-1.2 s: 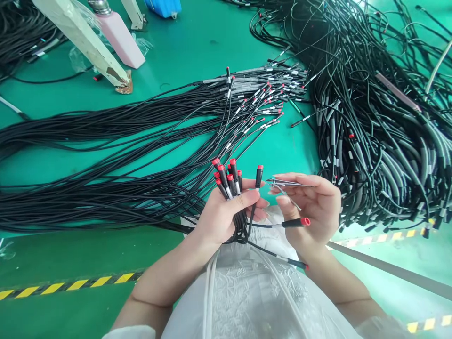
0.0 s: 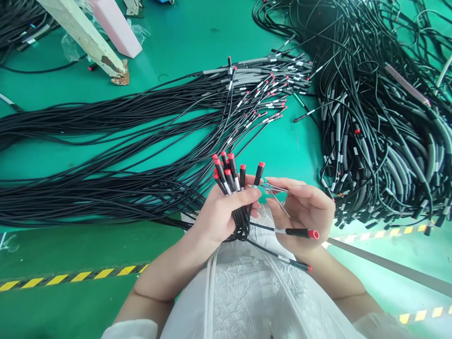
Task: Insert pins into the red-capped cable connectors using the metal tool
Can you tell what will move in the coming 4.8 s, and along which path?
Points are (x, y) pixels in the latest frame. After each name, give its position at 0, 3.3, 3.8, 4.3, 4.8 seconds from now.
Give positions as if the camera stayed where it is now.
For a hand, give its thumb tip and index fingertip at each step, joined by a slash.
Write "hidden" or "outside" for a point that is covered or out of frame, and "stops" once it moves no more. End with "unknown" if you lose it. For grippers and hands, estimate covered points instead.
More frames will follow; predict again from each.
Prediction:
bunch of black cables with red-capped connectors: (233, 186) hidden hidden (221, 192) (222, 184)
small metal clipper tool: (276, 192) hidden hidden (282, 170) (277, 183)

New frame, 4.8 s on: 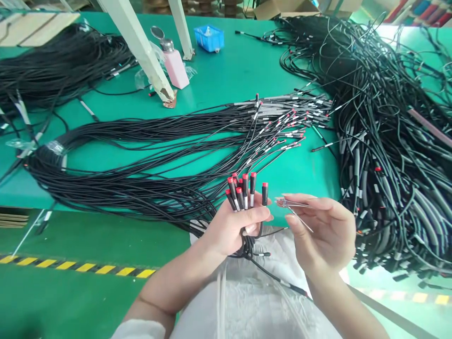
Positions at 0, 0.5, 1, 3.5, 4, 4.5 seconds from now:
bunch of black cables with red-capped connectors: (243, 200) (245, 201) (244, 201) hidden (236, 211) (243, 202)
small metal clipper tool: (293, 206) (283, 210) (287, 206) hidden (282, 200) (301, 199)
right hand: (286, 216)/(311, 203) (274, 222)/(295, 210) (278, 218)/(299, 205) unknown

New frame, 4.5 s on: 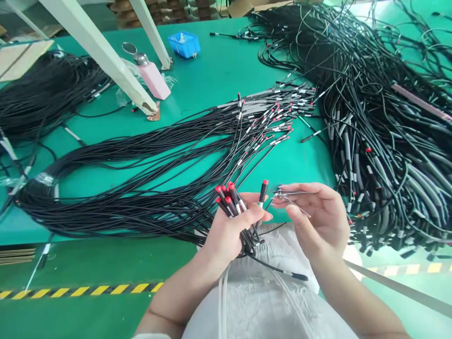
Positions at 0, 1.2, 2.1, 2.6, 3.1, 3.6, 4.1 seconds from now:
bunch of black cables with red-capped connectors: (235, 207) (235, 204) (237, 207) (236, 208) (249, 212) (248, 211) (244, 212)
small metal clipper tool: (291, 196) (281, 200) (285, 197) (292, 194) (290, 198) (299, 203) (299, 202)
left hand: (266, 204)/(262, 199) (263, 202)/(262, 196) (268, 206)/(266, 204) (266, 204)/(264, 204) (276, 212)/(269, 225) (272, 209)/(271, 214) (268, 211)/(267, 204)
right hand: (287, 208)/(302, 190) (276, 215)/(295, 201) (280, 206)/(292, 187) (282, 187)/(277, 198) (278, 200)/(275, 210) (280, 204)/(283, 212) (284, 204)/(277, 210)

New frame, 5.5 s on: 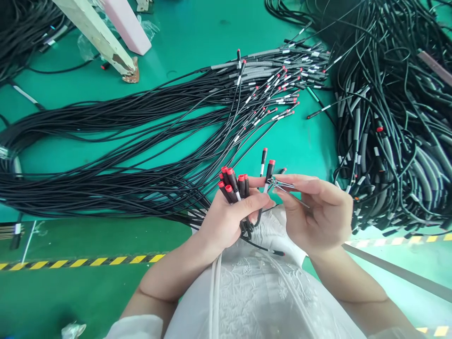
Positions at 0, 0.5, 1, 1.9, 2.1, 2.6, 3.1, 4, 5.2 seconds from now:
bunch of black cables with red-capped connectors: (237, 192) (233, 191) (233, 192) (245, 195) (244, 192) (237, 188) (234, 187) (236, 187) (225, 183)
small metal clipper tool: (287, 187) (286, 184) (287, 185) (306, 169) (309, 156) (293, 189) (287, 189) (283, 192) (273, 195)
left hand: (273, 194)/(270, 184) (266, 189)/(274, 187) (268, 190)/(274, 187) (287, 204)/(282, 203) (285, 201)/(279, 193) (274, 189)/(269, 185) (273, 190)/(266, 187) (277, 197)/(264, 188) (244, 166)/(254, 178)
right hand: (278, 194)/(294, 188) (276, 197)/(304, 180) (277, 192)/(297, 181) (289, 179)/(284, 188) (305, 162)/(286, 164) (283, 202)/(315, 183) (276, 199)/(296, 191) (273, 208)/(302, 194) (259, 207)/(261, 215)

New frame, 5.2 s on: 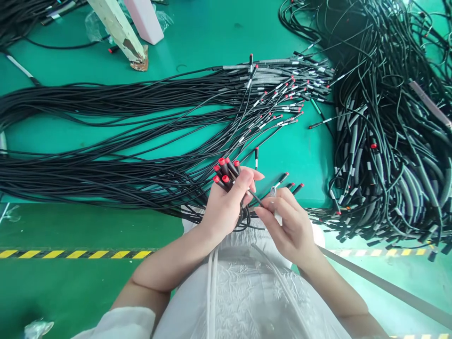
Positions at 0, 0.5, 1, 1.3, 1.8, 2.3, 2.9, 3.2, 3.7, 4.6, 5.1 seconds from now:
bunch of black cables with red-capped connectors: (230, 181) (236, 189) (243, 193) (243, 192) (241, 193) (239, 190) (241, 192) (241, 192) (247, 200) (240, 190) (239, 188)
small metal clipper tool: (275, 197) (279, 193) (302, 190) (298, 191) (292, 193) (293, 191) (289, 195) (300, 188) (325, 182) (304, 197) (294, 197)
left hand: (252, 165)/(259, 178) (275, 189)/(272, 179) (283, 196)/(273, 186) (284, 197)/(275, 190) (279, 198)/(273, 191) (274, 194)/(285, 195) (277, 197)/(281, 207) (277, 195)/(281, 196) (282, 202)/(288, 213) (280, 196)/(272, 189) (279, 198)/(269, 188)
right hand: (260, 207)/(262, 215) (279, 202)/(269, 212) (289, 202)/(327, 190) (286, 203)/(321, 192) (281, 202)/(306, 193) (283, 202)/(315, 189) (280, 205)/(302, 196) (293, 198)/(318, 186) (306, 191)/(294, 196) (290, 209)/(336, 189) (278, 210)/(317, 202)

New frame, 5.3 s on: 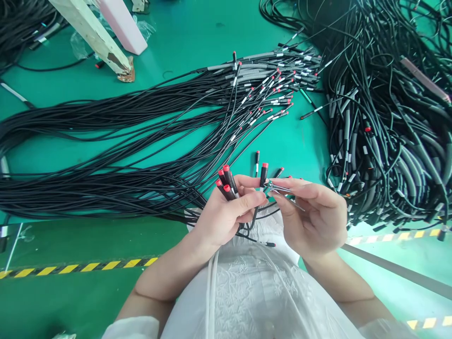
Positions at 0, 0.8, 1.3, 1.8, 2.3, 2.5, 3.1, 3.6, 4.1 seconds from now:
bunch of black cables with red-capped connectors: (230, 188) (229, 189) (250, 199) (243, 194) (235, 188) stops
small metal clipper tool: (282, 190) (283, 188) (286, 169) (295, 167) (295, 185) (289, 191) (286, 194) stops
left hand: (272, 193)/(263, 187) (269, 190)/(270, 187) (278, 204)/(274, 213) (279, 195)/(280, 195) (272, 190)/(271, 186) (274, 191)/(272, 188) (272, 194)/(269, 192) (268, 191)/(271, 195) (271, 191)/(274, 190)
right hand: (273, 200)/(296, 191) (272, 199)/(297, 188) (269, 187)/(264, 191) (283, 170)/(272, 179) (286, 196)/(316, 165) (280, 202)/(304, 184) (276, 202)/(295, 194) (276, 204)/(302, 192) (278, 197)/(295, 188)

